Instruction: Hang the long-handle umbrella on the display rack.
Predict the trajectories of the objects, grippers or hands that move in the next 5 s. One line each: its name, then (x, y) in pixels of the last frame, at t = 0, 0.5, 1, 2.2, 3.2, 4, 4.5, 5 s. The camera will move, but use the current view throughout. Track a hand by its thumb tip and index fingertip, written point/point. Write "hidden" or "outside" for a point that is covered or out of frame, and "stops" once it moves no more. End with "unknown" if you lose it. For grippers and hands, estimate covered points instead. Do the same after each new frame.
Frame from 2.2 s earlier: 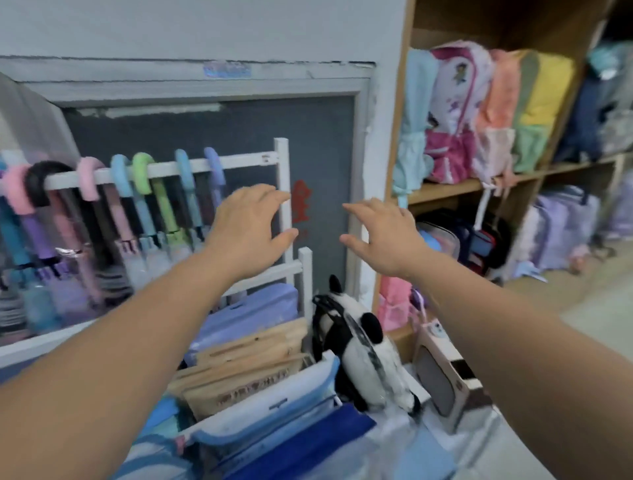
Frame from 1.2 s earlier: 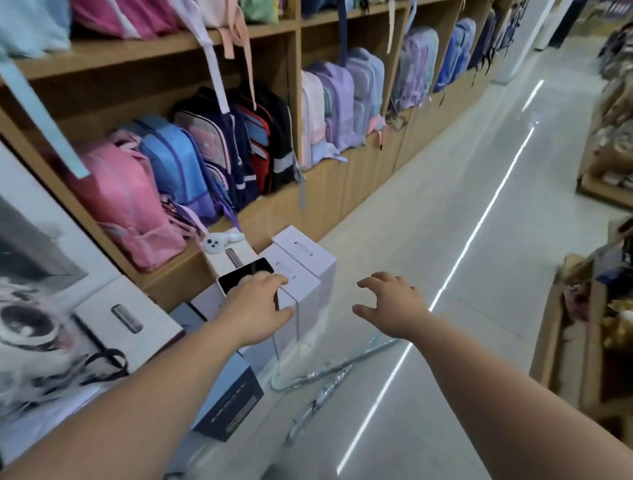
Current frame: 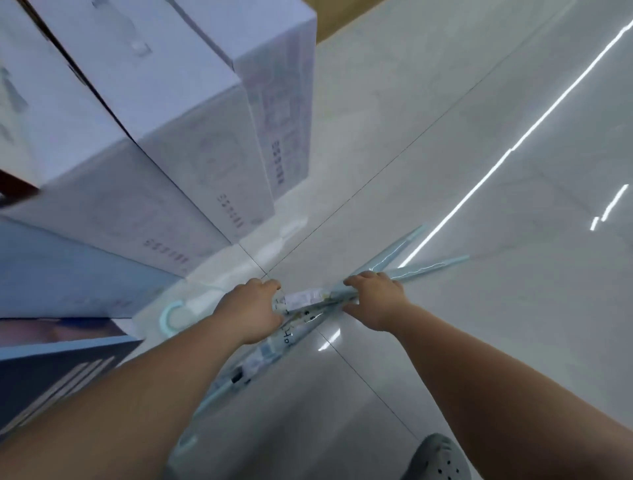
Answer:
mint long-handle umbrella in plastic sleeve: (316, 297) (323, 304) (357, 319) hidden hidden hidden hidden hidden
left hand: (282, 314)/(279, 282) (286, 317)/(280, 298) (299, 338)/(294, 316) unknown
right hand: (342, 303)/(345, 279) (351, 298)/(346, 287) (381, 316)/(386, 308) unknown

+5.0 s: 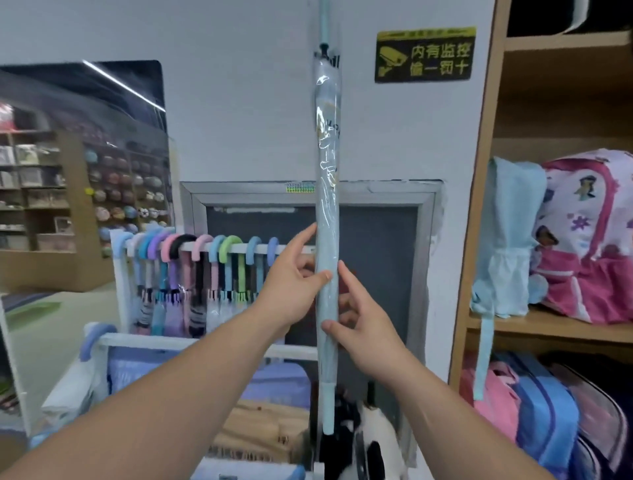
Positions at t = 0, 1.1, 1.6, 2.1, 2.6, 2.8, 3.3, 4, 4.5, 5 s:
mint long-handle umbrella in plastic sleeve: (327, 158) (286, 37) (291, 38) (288, 82) (284, 100) (278, 114) (296, 141) (302, 181) (303, 198) (302, 216)
left hand: (328, 272)/(318, 224) (292, 156)/(286, 108) (294, 165)/(288, 119) (295, 192)/(285, 150) (293, 176)/(283, 149) (292, 184)/(281, 154) (301, 205)/(298, 183) (300, 182)/(290, 159) (301, 203)/(303, 182) (294, 196)/(295, 188)
right hand: (324, 319)/(339, 259) (292, 173)/(300, 127) (295, 177)/(302, 135) (295, 204)/(303, 162) (295, 222)/(299, 179) (294, 220)/(297, 180) (292, 175)/(308, 138) (297, 214)/(312, 171) (302, 182)/(312, 157) (296, 192)/(303, 179)

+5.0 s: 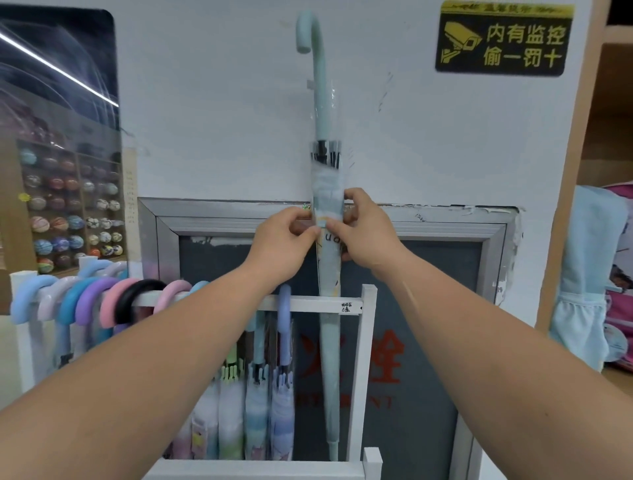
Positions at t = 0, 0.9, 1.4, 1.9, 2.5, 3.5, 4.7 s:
mint long-handle umbrella in plastic sleeve: (329, 255) (313, 290) (307, 323) (310, 344) (318, 370) (303, 432) (300, 443)
left hand: (319, 225)/(320, 214) (314, 252)/(308, 225) (301, 249)/(302, 232) (307, 275)/(307, 262) (314, 211)/(312, 190) (320, 322)/(314, 291) (286, 336)/(282, 270)
right hand: (322, 220)/(332, 201) (313, 244)/(322, 231) (315, 268)/(325, 266) (318, 254)/(324, 251) (318, 282)/(325, 282) (317, 300)/(312, 283) (316, 311)/(318, 275)

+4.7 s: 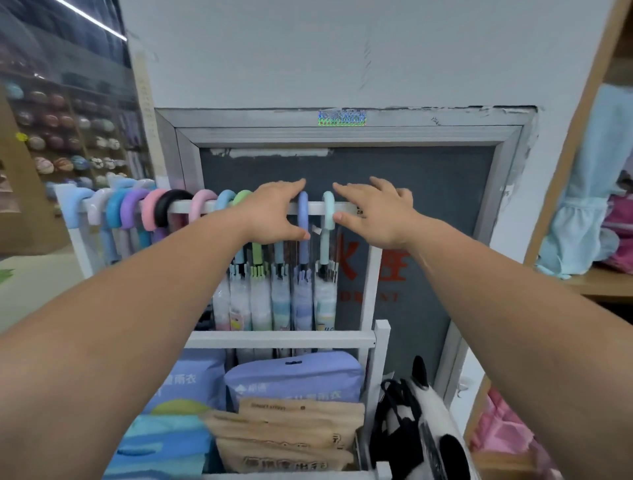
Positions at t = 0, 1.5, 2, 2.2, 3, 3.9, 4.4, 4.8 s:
left hand: (309, 234)/(300, 178) outside outside outside outside outside outside outside

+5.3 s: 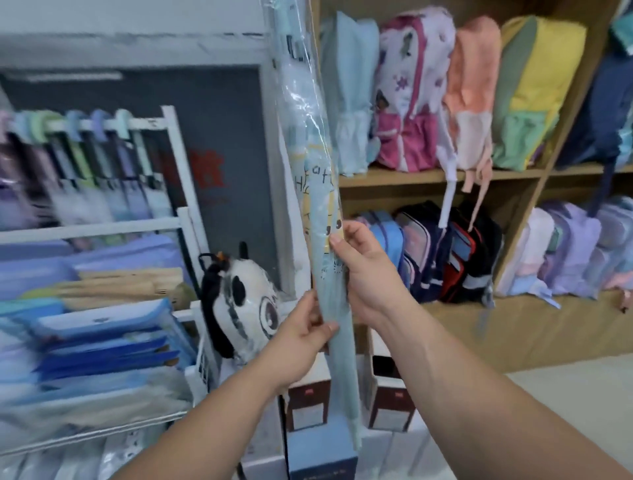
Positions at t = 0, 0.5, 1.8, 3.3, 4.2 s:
mint long-handle umbrella in plastic sleeve: (321, 213) (229, 89) outside outside outside
left hand: (331, 325)/(337, 297) (267, 203)/(266, 180) (124, 24)/outside (126, 40)/outside (138, 60)/(116, 18)
right hand: (328, 238)/(331, 232) (283, 209)/(279, 179) (135, 62)/(131, 4) (136, 63)/(127, 9) (149, 101)/(147, 55)

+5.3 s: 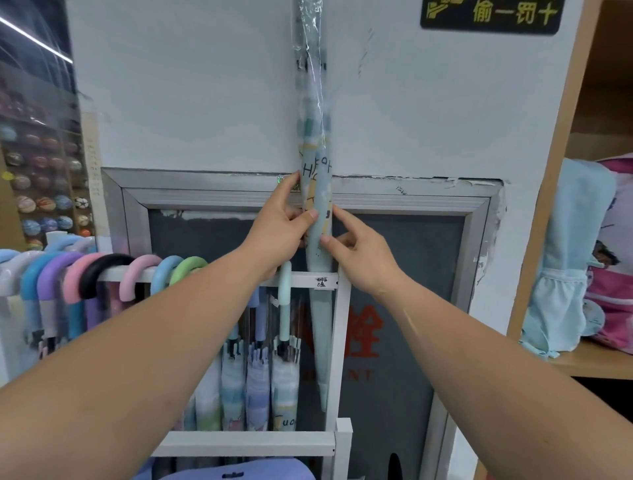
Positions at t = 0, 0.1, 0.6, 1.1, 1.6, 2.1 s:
mint long-handle umbrella in plastic sleeve: (318, 196) (318, 207) (318, 256) (315, 309) (313, 341) (315, 352)
left hand: (315, 211)/(303, 171) (317, 220)/(305, 179) (322, 213)/(313, 174) (317, 221)/(315, 205) (317, 257)/(305, 234) (318, 263)/(313, 245)
right hand: (323, 234)/(329, 199) (328, 220)/(331, 192) (320, 248)/(330, 209) (324, 243)/(332, 222) (349, 171)/(344, 170) (318, 175)/(325, 153)

